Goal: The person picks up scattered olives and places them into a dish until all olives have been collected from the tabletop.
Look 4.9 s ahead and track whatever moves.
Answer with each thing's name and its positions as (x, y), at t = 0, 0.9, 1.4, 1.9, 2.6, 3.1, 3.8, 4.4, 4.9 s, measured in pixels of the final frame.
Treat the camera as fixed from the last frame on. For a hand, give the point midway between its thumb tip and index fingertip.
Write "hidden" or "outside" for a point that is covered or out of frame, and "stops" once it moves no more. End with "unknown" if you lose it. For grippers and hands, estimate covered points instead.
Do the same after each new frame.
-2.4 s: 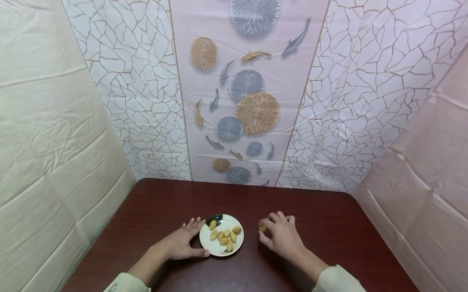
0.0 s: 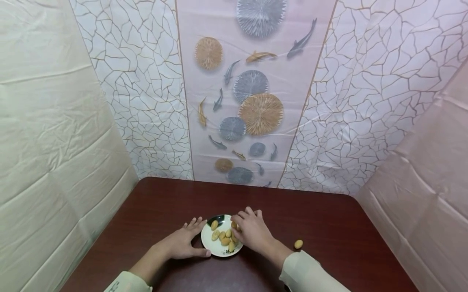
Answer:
yellow olive: (237, 226) (220, 223) stops
yellow olive: (298, 244) (298, 244) (298, 244) (298, 244) (298, 244) (299, 245) (290, 244) (272, 235) (260, 234)
right hand: (236, 224) (238, 223) (247, 226) (261, 233) (285, 238) (298, 243) (294, 245) (277, 235) (266, 234)

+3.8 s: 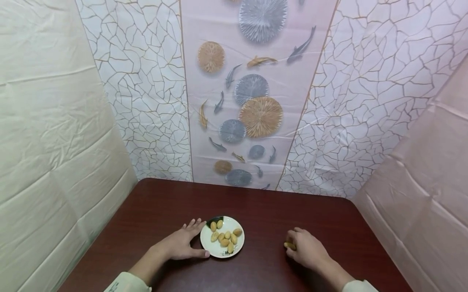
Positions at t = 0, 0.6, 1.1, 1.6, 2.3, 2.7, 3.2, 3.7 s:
yellow olive: (288, 245) (271, 236) (260, 234) (249, 232) (238, 228) (231, 226) (227, 225) hidden
right hand: (292, 246) (276, 236) (265, 235) (254, 233) (241, 229) (236, 227) (230, 225) unknown

